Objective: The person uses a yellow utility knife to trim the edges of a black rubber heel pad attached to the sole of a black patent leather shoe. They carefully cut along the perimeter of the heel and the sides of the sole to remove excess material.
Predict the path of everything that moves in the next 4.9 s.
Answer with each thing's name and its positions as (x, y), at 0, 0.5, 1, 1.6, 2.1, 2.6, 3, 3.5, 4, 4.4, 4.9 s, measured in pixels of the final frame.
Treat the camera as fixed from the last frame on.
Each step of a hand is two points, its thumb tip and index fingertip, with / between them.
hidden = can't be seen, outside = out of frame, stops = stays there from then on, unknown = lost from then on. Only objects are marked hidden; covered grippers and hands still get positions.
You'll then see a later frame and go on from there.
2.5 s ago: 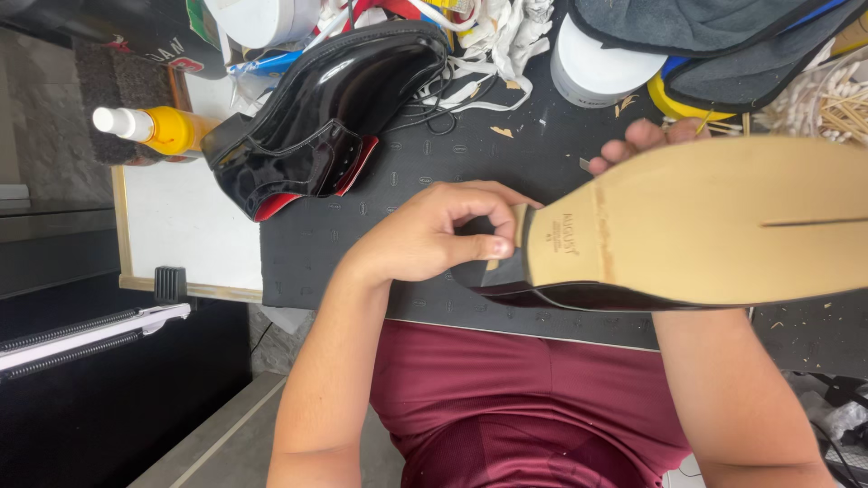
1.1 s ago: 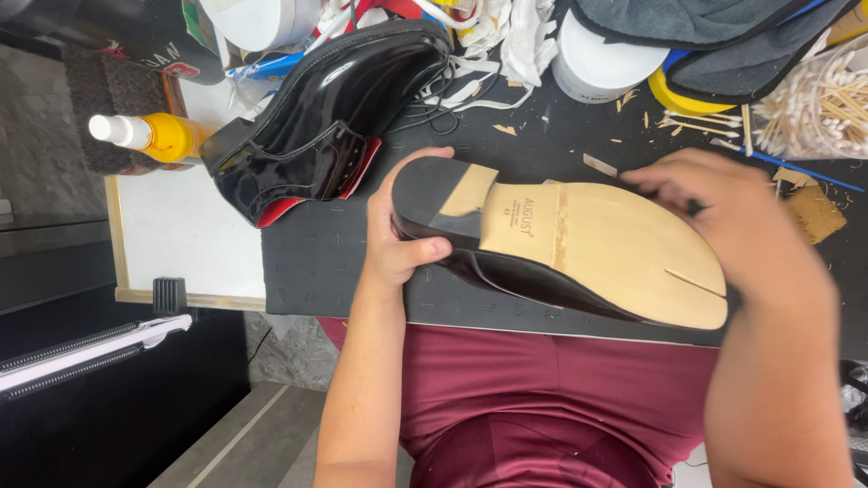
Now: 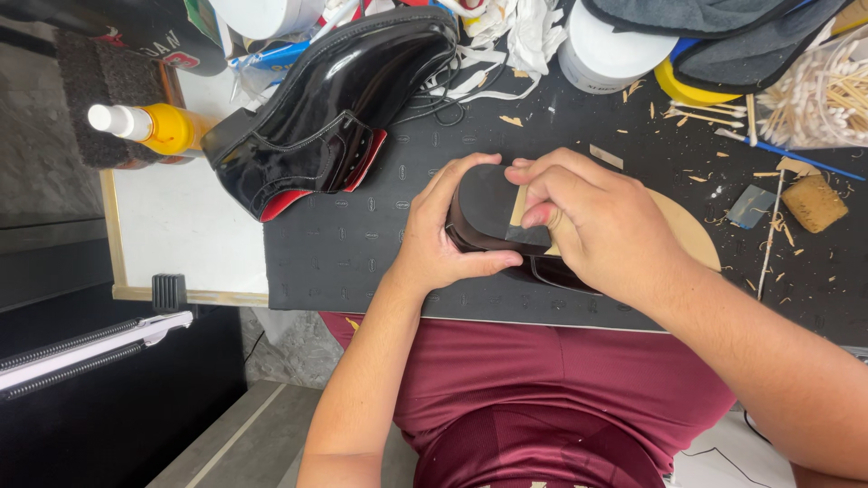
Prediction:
black patent shoe with tan sole: (570, 237) (573, 243) (578, 240) (550, 243) (569, 251) (558, 266) (552, 256) (542, 261) (543, 257) stops
small gray blade strip: (606, 157) (606, 157) (606, 157) (606, 157) (609, 160) (598, 152) (607, 157) (612, 157) (618, 157) (625, 156) (625, 156)
left hand: (522, 262)/(492, 157) (517, 264)/(493, 160) (516, 284)/(505, 155) (461, 285)/(464, 209) (519, 271)/(497, 250) (489, 243)/(471, 234) (485, 227)/(476, 221) (494, 234)/(490, 218) (502, 223)/(494, 214) (507, 218)/(499, 212) (510, 214)/(501, 210)
right hand: (551, 208)/(530, 199) (522, 204)/(526, 206) (598, 217)/(592, 200) (659, 175)/(669, 163) (605, 184)/(614, 153) (604, 162)/(612, 152) (634, 181)/(644, 168) (630, 161)/(640, 156) (593, 202)/(592, 172) (591, 209)/(585, 182) (607, 199)/(619, 187)

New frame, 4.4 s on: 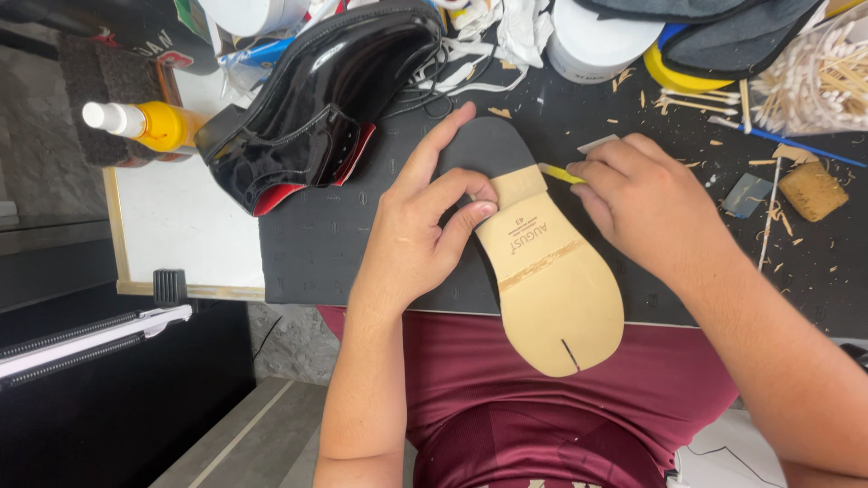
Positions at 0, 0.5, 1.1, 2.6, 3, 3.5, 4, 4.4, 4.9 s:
yellow utility knife blade: (560, 172) (571, 183) (515, 207) (501, 197) (498, 193) (495, 192) (495, 194) (501, 193) (503, 191)
left hand: (495, 206)/(486, 201) (498, 202)/(489, 199) (498, 206)/(488, 203) (488, 195)/(481, 193) (488, 190)/(483, 188) (488, 182)/(480, 181) (485, 176)/(478, 179) stops
right hand: (583, 197)/(576, 170) (595, 185)/(606, 172) (535, 217)/(535, 198) (513, 209)/(528, 198) (506, 206)/(520, 191) (506, 205)/(522, 191) (512, 197)/(523, 190) (522, 193)/(536, 183) (535, 195)/(531, 190)

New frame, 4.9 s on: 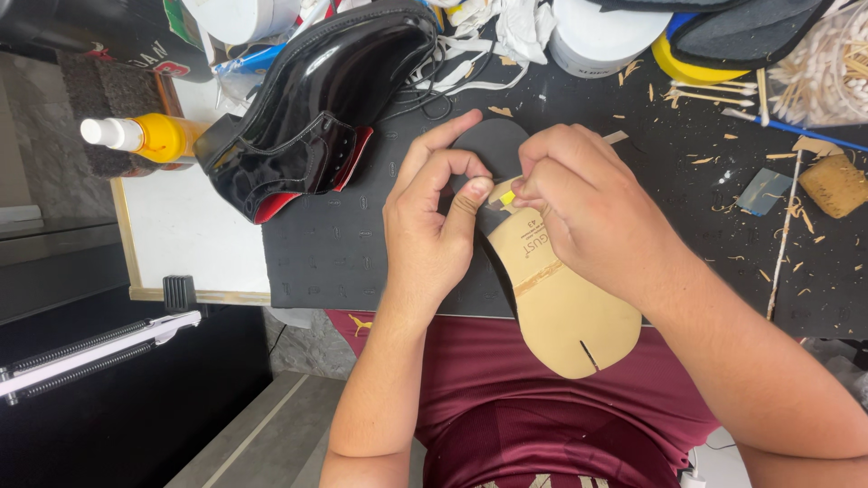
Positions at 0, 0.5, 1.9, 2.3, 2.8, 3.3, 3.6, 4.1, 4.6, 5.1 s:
black patent shoe with tan sole: (545, 249) (544, 249) (559, 244) (551, 231) (477, 224) (517, 222) (554, 271) (522, 270) stops
yellow utility knife blade: (505, 199) (503, 199) (600, 163) (627, 160) (623, 151) hidden hidden hidden hidden hidden
left hand: (488, 176)/(484, 177) (487, 174)/(480, 177) (438, 121)/(436, 121) (594, 334)/(481, 211) (414, 300)/(450, 177) (464, 302)/(467, 165) (501, 305)/(501, 202) (432, 266)/(513, 269) (429, 273)/(510, 280) (436, 276)/(514, 263)
right hand: (541, 198)/(535, 193) (541, 195)/(542, 183) (566, 178)/(582, 150) (583, 150)/(591, 145) (576, 187)/(582, 125) (646, 156)/(605, 77) (635, 163)/(582, 87) (639, 161)/(594, 96) (646, 167)/(603, 99) (644, 170)/(605, 98)

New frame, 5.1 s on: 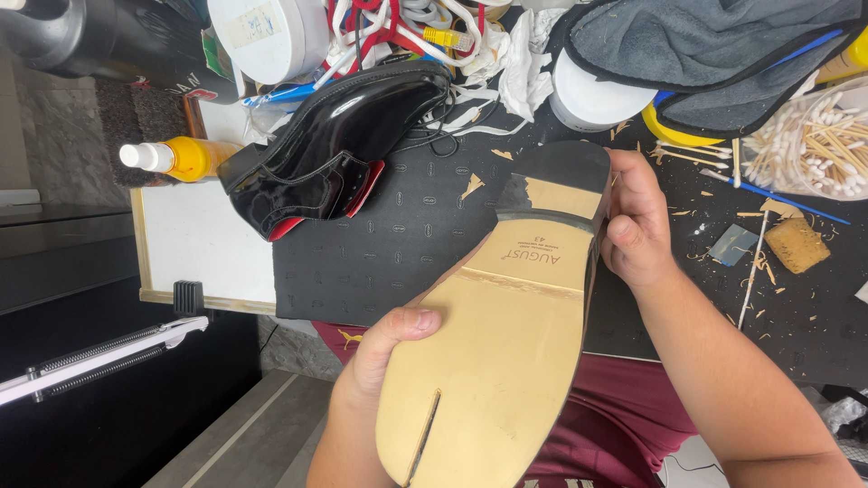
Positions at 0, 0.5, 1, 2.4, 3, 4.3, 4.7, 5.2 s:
black patent shoe with tan sole: (505, 309) (515, 308) (499, 307) (506, 218) (487, 220) (467, 232) (412, 291) (415, 193)
yellow utility knife blade: hidden hidden hidden (613, 198) (607, 199) (603, 202) (570, 215) (565, 197)
left hand: (432, 315)/(504, 303) (446, 346)/(494, 245) (416, 315)/(506, 297) (459, 335)/(466, 225) (425, 318)/(450, 220) (409, 307)/(368, 241) (299, 391)/(312, 276) (477, 275)/(442, 207)
right hand: (623, 229)/(594, 157) (628, 229)/(602, 159) (633, 232)/(580, 167) (585, 210)/(584, 149) (566, 219)/(579, 161) (557, 218)/(572, 188) (544, 219)/(536, 189) (550, 199)/(538, 214)

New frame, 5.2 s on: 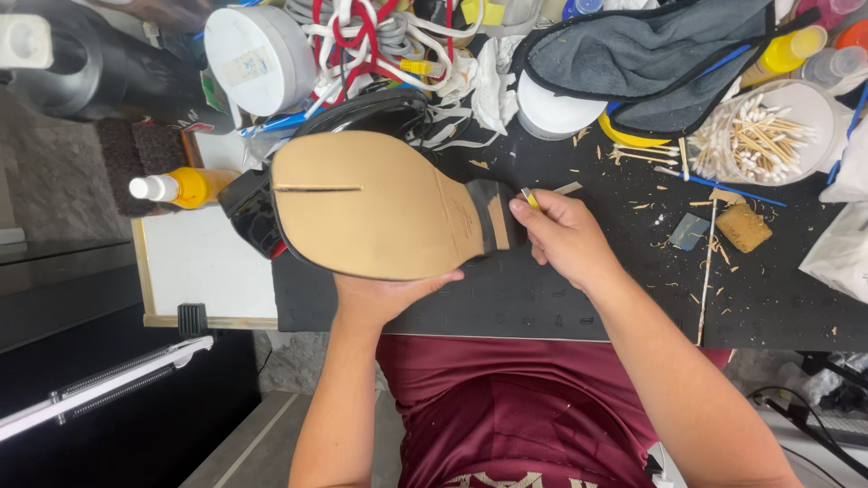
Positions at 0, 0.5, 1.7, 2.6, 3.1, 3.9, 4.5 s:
black patent shoe with tan sole: (393, 206) (404, 234) (482, 180) (406, 281) (380, 240) hidden hidden
yellow utility knife blade: (530, 199) (527, 201) (536, 255) (532, 237) (515, 256) (497, 249) (493, 242)
left hand: (455, 275)/(418, 217) (479, 294)/(421, 215) (445, 274)/(460, 181) (477, 292)/(450, 209) (486, 271)/(446, 215) unknown
right hand: (517, 202)/(508, 216) (517, 202)/(500, 212) (539, 258)/(534, 251) (533, 250)/(541, 239) (510, 248)/(517, 248) (502, 252)/(507, 247) (496, 249)/(503, 243)

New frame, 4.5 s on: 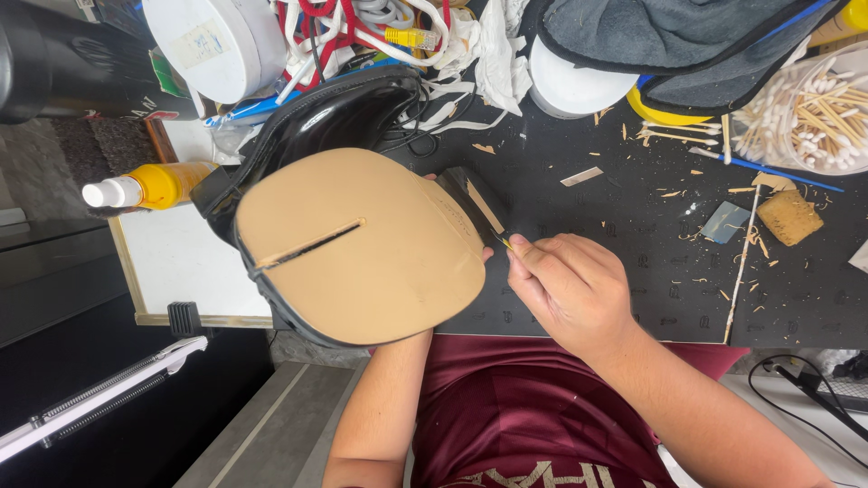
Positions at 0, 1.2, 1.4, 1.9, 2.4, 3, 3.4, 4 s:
black patent shoe with tan sole: hidden hidden hidden (358, 239) (417, 316) (375, 232) (558, 199) (605, 182)
yellow utility knife blade: (506, 244) (499, 246) (500, 247) (504, 241) (576, 182) (566, 177) (616, 295) (599, 247)
right hand: (509, 251)/(517, 246) (502, 254)/(511, 254) (498, 256)/(512, 258) (504, 246)/(513, 242) (573, 200)/(568, 199) (566, 203)/(564, 204) (615, 299)/(599, 299) (604, 244)/(605, 238)

